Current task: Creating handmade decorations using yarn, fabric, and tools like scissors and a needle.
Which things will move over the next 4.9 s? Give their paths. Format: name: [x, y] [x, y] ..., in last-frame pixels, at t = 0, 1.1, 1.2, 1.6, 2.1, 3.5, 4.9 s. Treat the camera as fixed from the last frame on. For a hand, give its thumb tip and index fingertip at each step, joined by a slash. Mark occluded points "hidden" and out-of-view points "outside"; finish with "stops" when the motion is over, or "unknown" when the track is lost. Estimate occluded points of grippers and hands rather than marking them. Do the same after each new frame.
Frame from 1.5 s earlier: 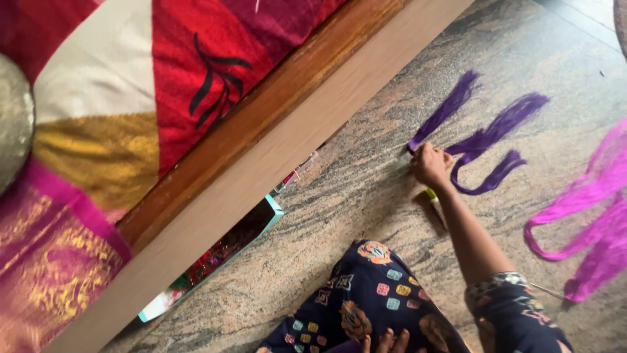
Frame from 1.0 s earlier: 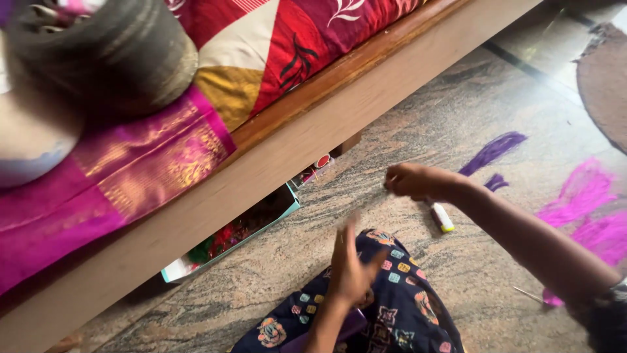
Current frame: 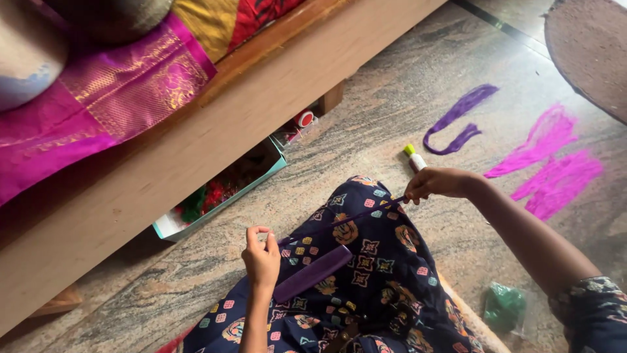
dark purple thread bundle: [341, 222] [331, 251] [329, 250] [269, 254] [248, 253] [247, 226] [198, 271]
left hand: [270, 233]/[265, 231] [342, 240]/[331, 232] [338, 245]/[329, 236] [320, 235]/[315, 230] [292, 223]/[291, 215] [233, 217]/[239, 207] [165, 266]/[174, 238]
right hand: [410, 196]/[405, 201] [344, 236]/[342, 238] [341, 237]/[339, 239] [326, 229]/[321, 228] [330, 173]/[328, 175] [300, 139]/[298, 137] [217, 259]/[214, 259]

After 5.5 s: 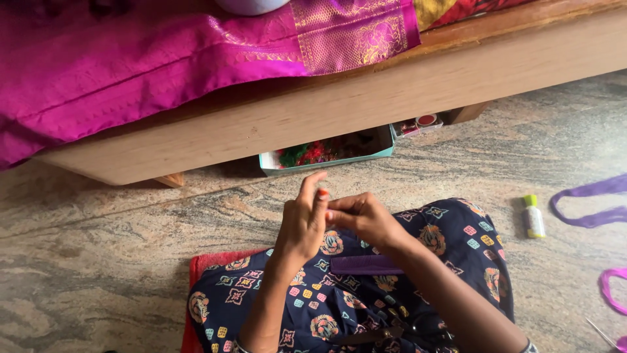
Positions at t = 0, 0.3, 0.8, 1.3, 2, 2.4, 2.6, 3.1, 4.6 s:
dark purple thread bundle: [327, 224] [323, 230] [348, 219] [359, 229] [344, 221] [343, 222] [344, 218] [327, 213] [339, 234]
thin metal needle: hidden hidden hidden hidden [362, 193] [354, 194] [357, 195] [373, 202] [332, 205]
left hand: [323, 189]/[323, 173] [337, 217]/[337, 209] [356, 204]/[361, 206] [371, 228]/[363, 221] [343, 208]/[343, 202] [340, 203]/[344, 197] [343, 202]/[347, 198] [341, 203]/[345, 203] [319, 199]/[325, 200]
right hand: [326, 220]/[317, 216] [343, 227]/[337, 229] [357, 216]/[358, 212] [371, 223]/[368, 219] [372, 196]/[369, 194] [362, 195]/[360, 192] [362, 200]/[367, 201] [362, 204]/[373, 206] [337, 210]/[334, 201]

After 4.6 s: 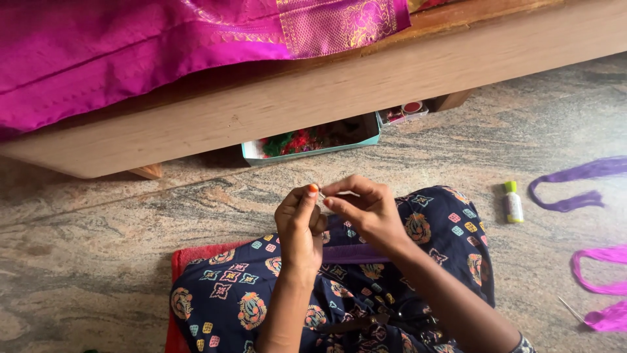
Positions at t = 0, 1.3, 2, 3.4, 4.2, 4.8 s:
dark purple thread bundle: [331, 226] [332, 198] [342, 221] [346, 190] [337, 208] [358, 194]
thin metal needle: [324, 196] [354, 214] [335, 204] [353, 206] hidden hidden
left hand: [310, 190]/[317, 191] [345, 195]/[344, 185] [328, 187]/[328, 195] [343, 198]/[338, 199] [320, 227]/[319, 210] [343, 202]/[340, 204]
right hand: [330, 201]/[326, 192] [349, 185]/[347, 195] [339, 193]/[337, 189] [363, 208]/[357, 210] [344, 240]/[341, 235] [367, 214]/[366, 207]

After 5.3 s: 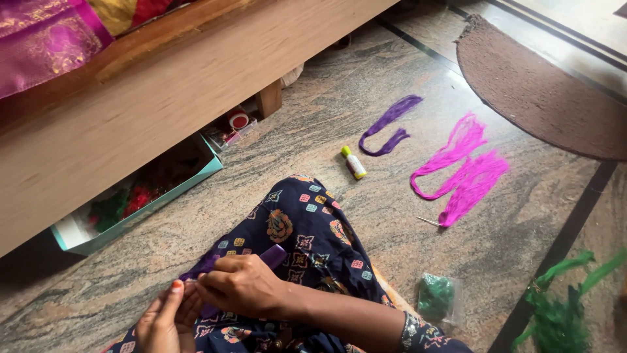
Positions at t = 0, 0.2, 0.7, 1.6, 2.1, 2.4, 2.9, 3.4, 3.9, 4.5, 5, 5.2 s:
dark purple thread bundle: [202, 267] [191, 266] [201, 202] [321, 123] [353, 129] [357, 154] [301, 194] [293, 174] [324, 164] [291, 214] [301, 202] [307, 199]
thin metal needle: hidden hidden [227, 184] [345, 94] [363, 87] [352, 105] [292, 140] [311, 144] [336, 126] [278, 154] [304, 156] [326, 154]
left hand: [178, 286]/[185, 284] [174, 287]/[182, 284] [158, 293]/[167, 290] [271, 237]/[277, 236] [285, 234]/[295, 230] [309, 186]/[310, 168] [296, 177]/[297, 175] [267, 186]/[271, 196] [251, 258]/[252, 275] [280, 182]/[280, 173] [274, 181]/[274, 181] [277, 184]/[278, 185]
right hand: [201, 288]/[206, 282] [200, 280]/[206, 276] [227, 188]/[235, 189] [343, 95]/[351, 97] [365, 80]/[370, 80] [348, 109]/[352, 106] [289, 147]/[293, 144] [308, 139]/[312, 139] [332, 122]/[334, 117] [271, 156]/[283, 151] [295, 149]/[302, 150] [319, 149]/[324, 150]

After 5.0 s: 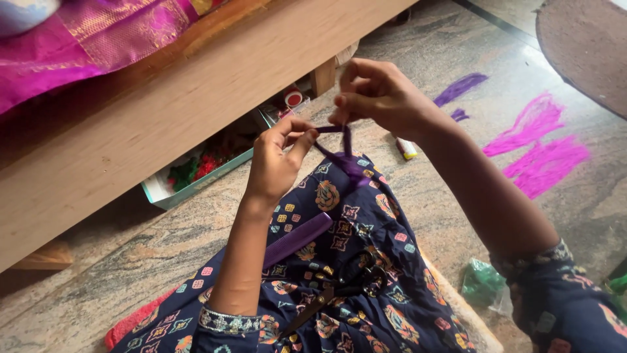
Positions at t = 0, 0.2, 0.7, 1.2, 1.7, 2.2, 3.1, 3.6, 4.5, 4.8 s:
dark purple thread bundle: [341, 152] [347, 150] [361, 169] [385, 124] [350, 179] [342, 189] [342, 191] [340, 196] [342, 190] [331, 199]
purple plastic comb: [294, 241] [294, 241] [294, 241] [310, 254] [329, 274] [374, 122] [359, 149] [372, 127] [333, 208] [364, 163]
thin metal needle: [346, 106] [367, 105] [350, 121] [376, 58] [331, 191] [308, 208] [314, 218] [307, 222] [299, 227] [296, 229]
left hand: [316, 131]/[316, 133] [319, 135]/[320, 137] [351, 132]/[355, 127] [380, 71]/[386, 72] [331, 197]/[339, 196] [314, 219]/[320, 214] [318, 227]/[321, 218] [310, 230]/[313, 222] [301, 232]/[302, 227] [300, 235]/[299, 228]
right hand: [337, 98]/[344, 100] [360, 99]/[366, 102] [351, 117]/[363, 106] [294, 274]/[293, 262] [333, 263]/[324, 250] [367, 160]/[365, 156] [374, 173]/[375, 171] [377, 159]/[379, 156] [373, 208]/[362, 197] [383, 190]/[379, 178]

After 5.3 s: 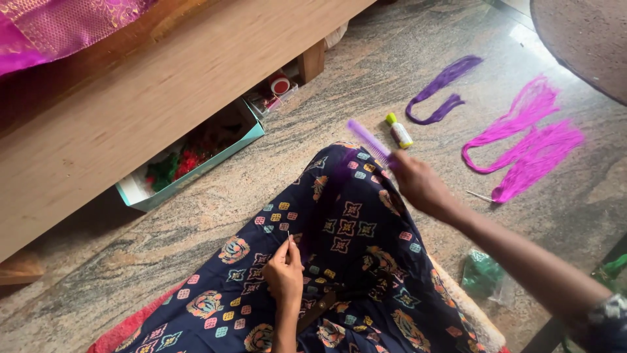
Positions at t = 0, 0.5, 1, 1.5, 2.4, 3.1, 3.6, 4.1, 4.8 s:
dark purple thread bundle: [327, 201] [326, 202] [303, 197] [244, 190] [221, 195] [220, 189] [219, 172] [267, 156] [276, 145]
purple plastic comb: [376, 147] [357, 182] [344, 249] stops
thin metal needle: [289, 234] [286, 236] [265, 200] [217, 115] [173, 110] [174, 112] [181, 105] [220, 72] [258, 102]
left hand: [292, 241]/[290, 235] [290, 241]/[289, 239] [256, 189]/[264, 188] [271, 216]/[280, 226] [190, 151]/[189, 142] [199, 154]/[193, 152] [197, 153]/[200, 150] [309, 215]/[311, 214] [258, 113]/[263, 98]
right hand: [389, 177]/[388, 173] [386, 189]/[380, 174] [335, 211]/[331, 207] [211, 95]/[207, 93] [159, 100]/[163, 103] [158, 103]/[162, 108] [164, 96]/[169, 102] [200, 50]/[203, 56] [241, 83]/[243, 81]

